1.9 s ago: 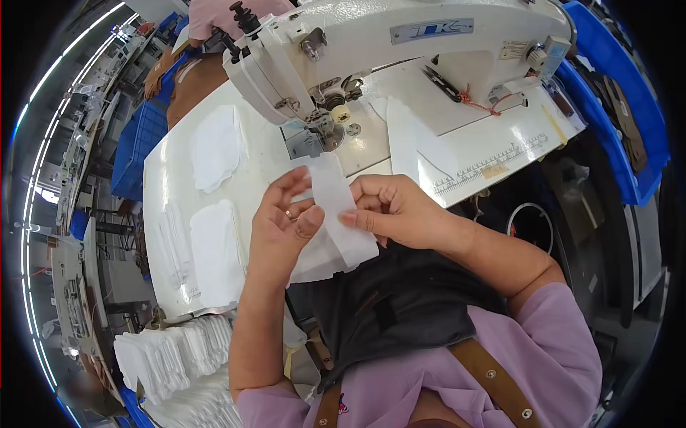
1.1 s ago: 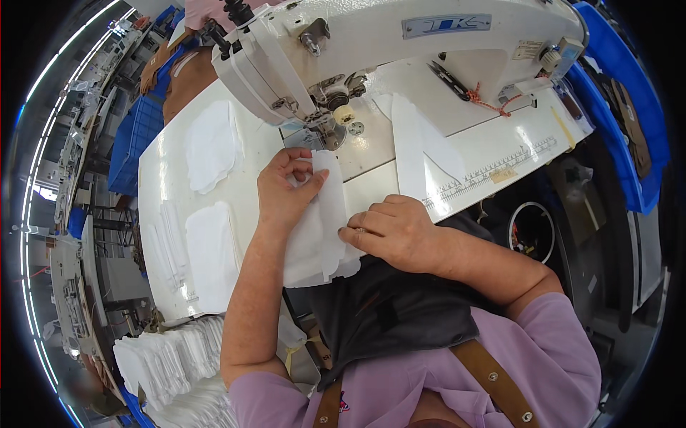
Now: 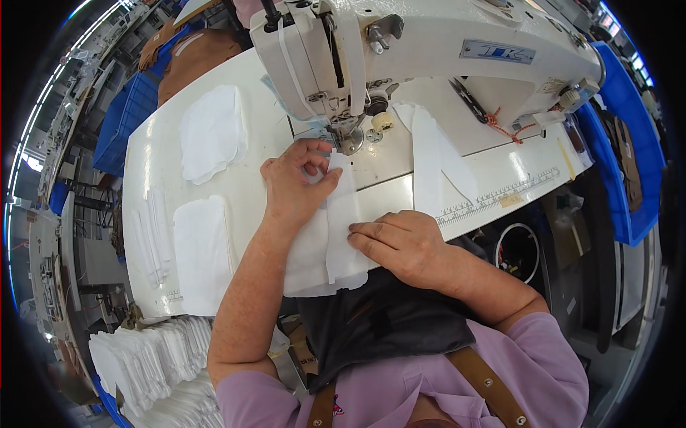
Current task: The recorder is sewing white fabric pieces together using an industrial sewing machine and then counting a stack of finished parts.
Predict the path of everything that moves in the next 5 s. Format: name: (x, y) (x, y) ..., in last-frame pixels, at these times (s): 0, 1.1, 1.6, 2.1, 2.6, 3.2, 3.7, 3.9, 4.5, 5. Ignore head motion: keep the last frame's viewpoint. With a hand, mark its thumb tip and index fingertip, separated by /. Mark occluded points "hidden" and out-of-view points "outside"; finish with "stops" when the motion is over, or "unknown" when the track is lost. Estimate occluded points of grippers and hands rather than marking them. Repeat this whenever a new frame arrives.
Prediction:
white rounded fabric panel: (311, 241) (316, 251) (319, 229) (321, 224) (308, 167) (315, 194) (314, 193) (314, 194) (319, 189) (318, 188)
narrow white fabric strip: (344, 219) (346, 221) (345, 204) (345, 200) (345, 178) (350, 200) (348, 197) stops
left hand: (335, 174)/(325, 154) (335, 187)/(341, 172) (329, 171)/(332, 151) (330, 167)/(333, 146) (352, 235)/(356, 201) (348, 252)/(360, 235) (350, 248)/(358, 228) (347, 242)/(356, 227) (356, 237)/(365, 231) (358, 248)/(370, 238)
right hand: (374, 250)/(359, 236) (376, 252)/(364, 238) (378, 222)/(370, 209) (377, 217)/(369, 205) (381, 226)/(376, 211) (388, 273)/(384, 254) (386, 274)/(382, 247) (387, 273)/(382, 245) (383, 275)/(374, 247) (390, 255)/(385, 229)

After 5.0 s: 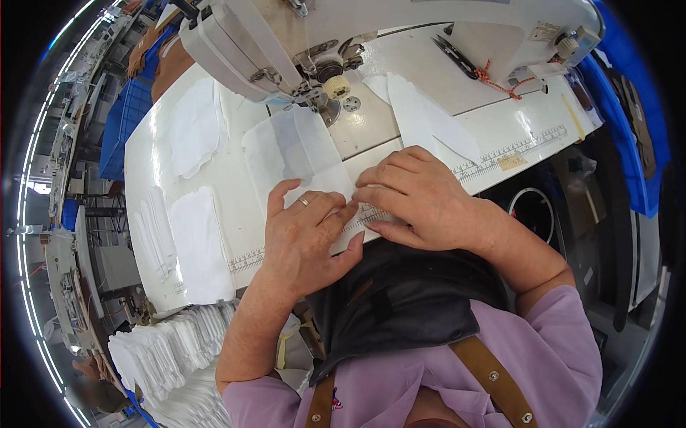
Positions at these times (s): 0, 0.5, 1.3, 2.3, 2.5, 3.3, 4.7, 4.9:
white rounded fabric panel: (292, 167) (277, 148) (264, 116) (284, 116) (219, 110) (187, 129) (276, 264) (284, 256)
narrow white fabric strip: (328, 168) (319, 147) (307, 118) hidden hidden hidden hidden hidden
left hand: (344, 225)/(354, 213) (337, 205)/(337, 177) (316, 157)/(316, 134) (271, 88)/(259, 89) (197, 98)/(189, 104) (190, 168)/(184, 162) (180, 254)/(187, 245) (195, 247)/(202, 241)
right hand: (377, 230)/(367, 203) (372, 215)/(368, 200) (347, 154)/(342, 137) (348, 134)/(346, 118) (348, 138)/(344, 122) (349, 152)/(341, 138) (280, 231)/(285, 222) (341, 200)/(346, 197)

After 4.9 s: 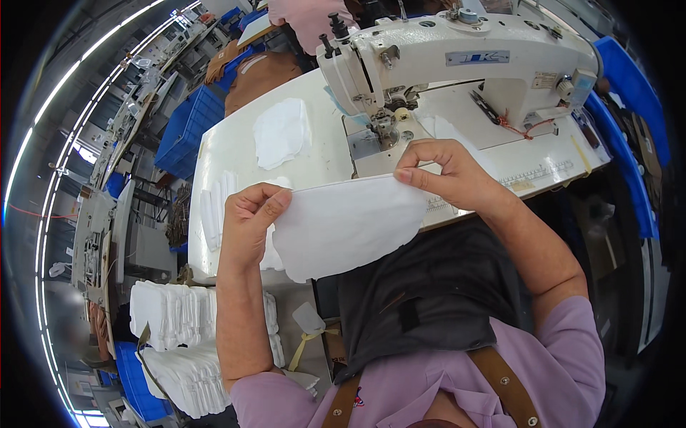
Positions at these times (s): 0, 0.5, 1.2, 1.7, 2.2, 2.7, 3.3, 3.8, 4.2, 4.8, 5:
white rounded fabric panel: (345, 227) (352, 213) (280, 130) (253, 113) (246, 118) (280, 115) (276, 132) (280, 131) (251, 100) (281, 133) (281, 133)
stack of narrow white fabric strips: (442, 131) (442, 131) (442, 131) (442, 131) (442, 131) (442, 131) (442, 131) (442, 131) (442, 131) (442, 131) (443, 156)
left hand: (286, 196)/(289, 196) (292, 184)/(299, 186) (262, 128)/(259, 131) (241, 110)/(238, 112) (227, 108)/(224, 109) (298, 137)/(289, 133) (256, 121)/(251, 123) (252, 123)/(252, 122) (244, 107)/(241, 108) (271, 171)/(265, 170) (281, 217)/(276, 207)
right hand: (399, 178)/(401, 181) (409, 169)/(408, 172) (448, 172)/(449, 159) (449, 173)/(449, 163) (449, 174)/(449, 167) (448, 176)/(449, 169) (445, 178)/(447, 171) (446, 179)/(448, 171) (446, 179)/(449, 172) (448, 177)/(450, 163) (452, 174)/(453, 153)

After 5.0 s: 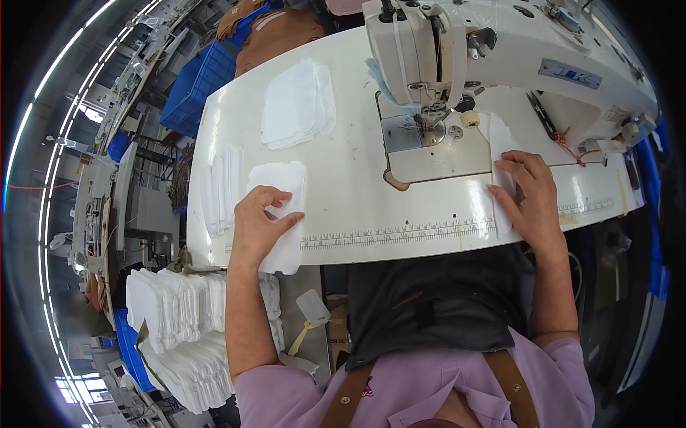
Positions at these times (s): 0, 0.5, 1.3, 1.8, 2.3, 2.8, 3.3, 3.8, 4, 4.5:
stack of narrow white fabric strips: (504, 180) (516, 170) (542, 203) (541, 214) (548, 256) (518, 220) (508, 221) (507, 227) (504, 225) (500, 232)
left hand: (291, 209)/(286, 196) (384, 214)/(377, 204) (486, 186)/(481, 176) (476, 207)/(474, 189) (474, 228)/(471, 211) (461, 198)/(454, 186) (456, 199)/(441, 183) (442, 200)/(432, 177) (442, 193)/(433, 175) (405, 169)/(397, 154)
right hand: (498, 190)/(505, 167) (502, 165)/(517, 144) (506, 199)/(507, 190) (496, 207)/(506, 208) (497, 227)/(493, 231) (470, 217)/(494, 221) (470, 227)/(475, 229) (470, 223)/(476, 224) (467, 226)/(474, 225) (467, 232)/(472, 233)

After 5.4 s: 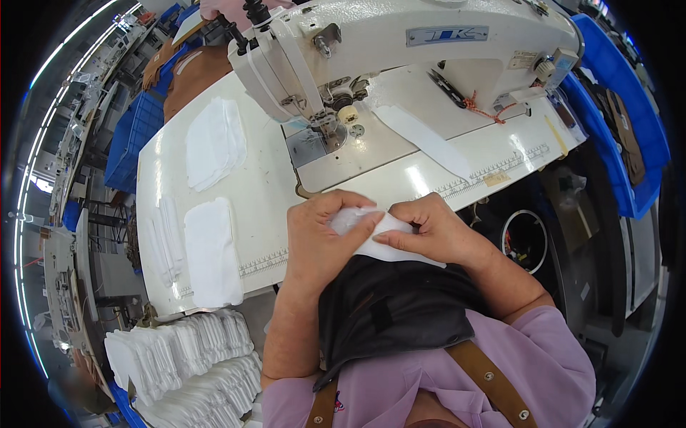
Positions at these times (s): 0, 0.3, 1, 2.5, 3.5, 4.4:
stack of narrow white fabric strips: (381, 238) (373, 246) (382, 227) (344, 209) (351, 209) (371, 207)
left hand: (373, 215)/(361, 190) (337, 184)/(336, 184) (321, 180)/(340, 178) (364, 207)/(349, 194) (340, 202)/(326, 173) (380, 235)/(343, 195)
right hand: (384, 238)/(401, 234) (384, 253)/(402, 246) (389, 235)/(401, 234) (396, 205)/(397, 210) (393, 200)/(384, 214) (394, 196)/(400, 193)

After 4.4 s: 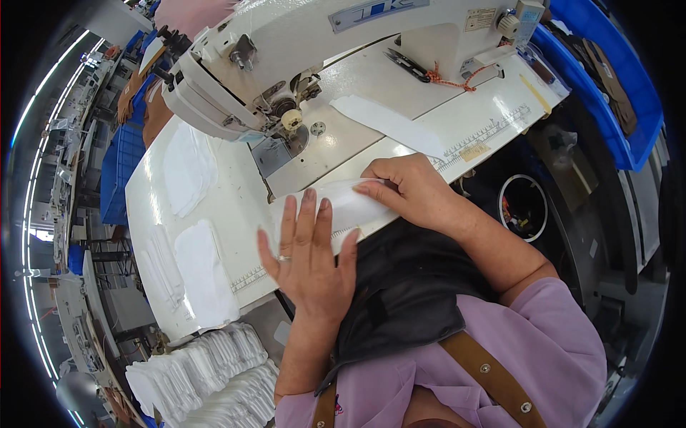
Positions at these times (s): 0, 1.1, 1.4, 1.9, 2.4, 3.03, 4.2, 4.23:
stack of narrow white fabric strips: (338, 208) (362, 205) (356, 207) (370, 208) (372, 207) (371, 228) (368, 218) (368, 218)
left hand: (352, 235)/(305, 203) (397, 265)/(377, 206) (394, 264)/(368, 201) (382, 257)/(360, 198) unknown
right hand: (361, 191)/(368, 186) (411, 186)/(409, 180) (394, 217)/(389, 202) (412, 218)/(407, 202) (418, 215)/(415, 201) (427, 218)/(430, 203) (391, 196)/(374, 191) (394, 197)/(374, 190)

